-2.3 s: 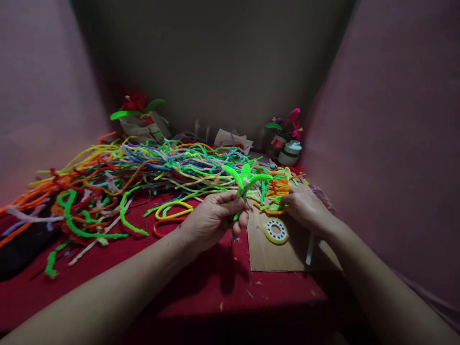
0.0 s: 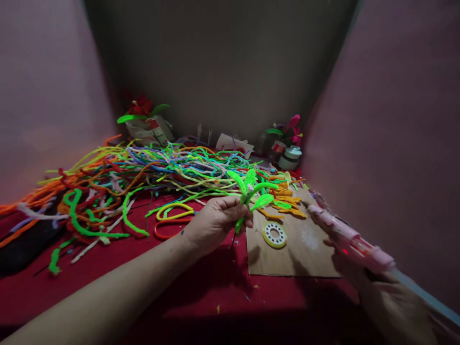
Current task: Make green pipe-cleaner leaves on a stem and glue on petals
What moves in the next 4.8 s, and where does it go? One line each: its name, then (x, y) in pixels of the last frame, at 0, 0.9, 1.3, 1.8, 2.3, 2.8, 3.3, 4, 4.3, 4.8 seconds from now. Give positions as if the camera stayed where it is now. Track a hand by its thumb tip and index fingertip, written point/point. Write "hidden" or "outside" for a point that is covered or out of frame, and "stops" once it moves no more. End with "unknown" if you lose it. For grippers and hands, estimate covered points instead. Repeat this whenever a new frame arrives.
green pipe-cleaner flower on a stem: (247, 193) (250, 196) (250, 197) (250, 197) (249, 196) (250, 196) (251, 200) (248, 196) (251, 201) (254, 202)
green pipe-cleaner petal: (262, 201) (262, 201) (262, 201) (262, 201) (262, 201) (262, 201) (262, 201) (277, 203) (272, 201) (271, 199)
pink hot glue gun: (352, 244) (321, 255) (322, 256) (321, 257) (324, 259) (326, 235) (334, 244) stops
left hand: (251, 208)/(247, 218) (253, 211)/(252, 224) (253, 212)/(252, 225) (252, 212)/(252, 225) (253, 212)/(250, 224) (252, 212)/(250, 224) (256, 215)/(256, 227) (254, 212)/(254, 220) (255, 215)/(252, 226) (256, 219)/(251, 227)
right hand: (338, 256)/(331, 228) (297, 248)/(276, 225) (293, 249)/(277, 227) (293, 254)/(281, 230) (310, 266)/(305, 245) (333, 246)/(330, 229) (277, 235)/(270, 228) (261, 215)/(260, 218) (257, 214)/(255, 220) (254, 214)/(256, 218)

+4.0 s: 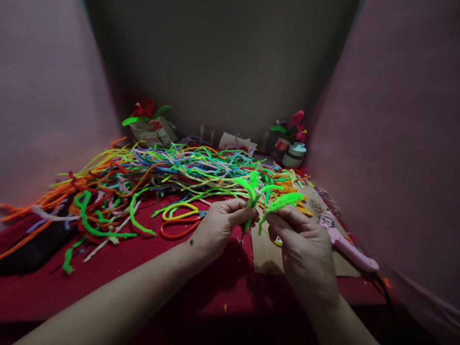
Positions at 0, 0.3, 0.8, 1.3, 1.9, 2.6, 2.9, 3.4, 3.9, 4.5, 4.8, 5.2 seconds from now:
green pipe-cleaner flower on a stem: (253, 195) (256, 200) (259, 201) (262, 203) (261, 200) (263, 206) (265, 206) (268, 210) (272, 207) (266, 207) (248, 184) (243, 184)
green pipe-cleaner petal: (282, 201) (278, 199) (277, 197) (279, 200) (280, 199) (272, 221) (273, 221) (283, 221) (288, 213) (286, 211) hidden hidden
left hand: (259, 211)/(259, 219) (260, 214)/(257, 225) (261, 218)/(257, 226) (263, 224)/(256, 231) (263, 225)/(265, 228) (254, 222)/(249, 237) (258, 226)/(254, 241) (263, 231)/(259, 246) (264, 221)/(260, 242) (262, 216)/(262, 235) (246, 196)/(244, 213) (241, 193)/(241, 206)
right hand: (266, 215)/(265, 217) (262, 213)/(261, 219) (259, 213)/(261, 218) (258, 215)/(257, 217) (260, 215)/(261, 209) (256, 219)/(257, 211) (260, 219)/(261, 215) (261, 221)/(260, 221) (265, 217)/(264, 222) (261, 218)/(260, 230) (275, 212)/(268, 207) (295, 205)/(290, 207)

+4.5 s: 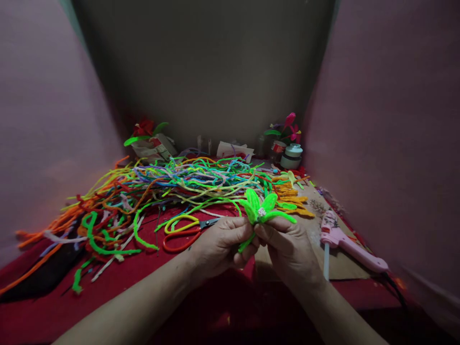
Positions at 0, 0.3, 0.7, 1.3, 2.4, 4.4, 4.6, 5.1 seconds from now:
green pipe-cleaner flower on a stem: (259, 214) (240, 192) (237, 192) stops
green pipe-cleaner petal: hidden hidden hidden (283, 205) (257, 206) stops
pink hot glue gun: (344, 242) (344, 242) hidden hidden (336, 236) hidden hidden hidden
left hand: (255, 223)/(258, 242) (238, 204)/(240, 221) (236, 201)/(237, 214) (235, 202)/(237, 212) (239, 204)/(240, 218) (236, 201)/(238, 214) stops
right hand: (254, 226)/(255, 237) (272, 217)/(264, 213) (295, 207)/(291, 210) (291, 201)/(289, 203) (338, 241)/(330, 220) unknown

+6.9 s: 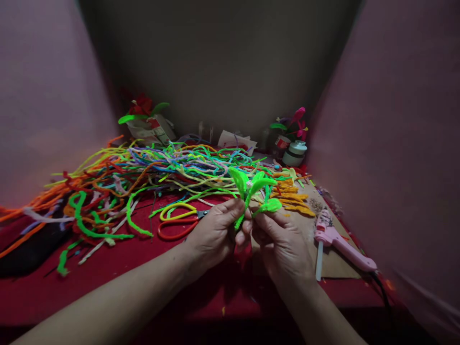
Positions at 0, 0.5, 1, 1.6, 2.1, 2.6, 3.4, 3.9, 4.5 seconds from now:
green pipe-cleaner flower on a stem: (248, 191) (256, 194) (256, 197) (260, 199) (260, 211) (270, 204) (261, 210) (259, 207) (237, 180)
green pipe-cleaner petal: (269, 206) (279, 205) (277, 202) (278, 207) (275, 223) (282, 220) (265, 227) (268, 223) hidden
left hand: (248, 202)/(249, 217) (252, 206)/(249, 225) (252, 208)/(245, 231) (253, 213)/(249, 231) (253, 225)/(253, 241) (256, 216)/(260, 210) (256, 221)/(255, 229) (255, 215)/(252, 222) (240, 191)/(230, 205)
right hand: (257, 213)/(254, 211) (257, 212)/(257, 219) (253, 211)/(258, 221) (254, 213)/(262, 217) (251, 225)/(262, 234) (262, 214)/(260, 212) (257, 225)/(257, 233) (264, 223)/(253, 220) (278, 243)/(268, 223)

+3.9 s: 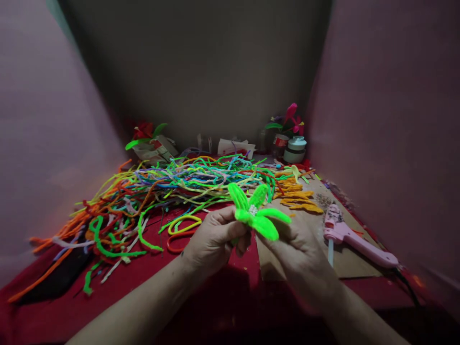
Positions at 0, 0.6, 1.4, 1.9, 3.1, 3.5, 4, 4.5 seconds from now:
green pipe-cleaner flower on a stem: (252, 213) (229, 188) (226, 187) (229, 187) (243, 196) (245, 197) (248, 198) (249, 198)
yellow tape roll: hidden (284, 236) (254, 214) (253, 212) hidden hidden hidden hidden
left hand: (247, 222)/(248, 229) (232, 199)/(226, 214) (230, 197)/(232, 200) (229, 197)/(231, 201) (243, 207)/(241, 215) (245, 211)/(241, 221) (241, 206)/(237, 220) (240, 207)/(238, 218)
right hand: (258, 228)/(247, 227) (285, 245)/(272, 225) (252, 220)/(242, 206) (249, 214)/(243, 218) (239, 210)/(244, 218) (238, 209)/(240, 211) (238, 210)/(237, 209) (244, 214)/(242, 212)

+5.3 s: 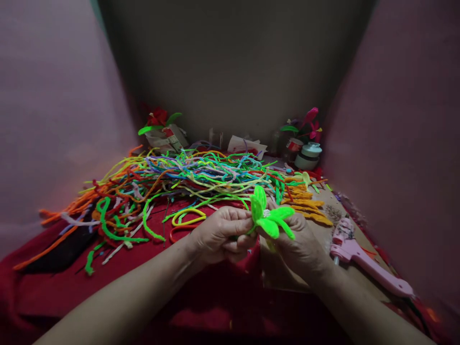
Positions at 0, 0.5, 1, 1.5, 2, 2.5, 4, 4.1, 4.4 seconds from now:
green pipe-cleaner flower on a stem: (265, 217) (265, 202) stops
yellow tape roll: (271, 243) (272, 235) (269, 236) (268, 233) (267, 230) (269, 232) hidden (272, 231) (271, 232)
left hand: (258, 221)/(248, 239) (258, 216)/(257, 203) (251, 221)/(257, 214) (257, 217)/(254, 213) (257, 216)/(256, 216) (256, 219)/(255, 218) (258, 214)/(253, 226) (259, 213)/(256, 226) (256, 219)/(257, 220)
right hand: (261, 227)/(262, 228) (260, 213)/(256, 207) (259, 214)/(254, 203) (257, 219)/(253, 215) (258, 214)/(254, 203) (259, 212)/(253, 208) (259, 218)/(257, 219) (261, 214)/(253, 210) (261, 211)/(258, 208)

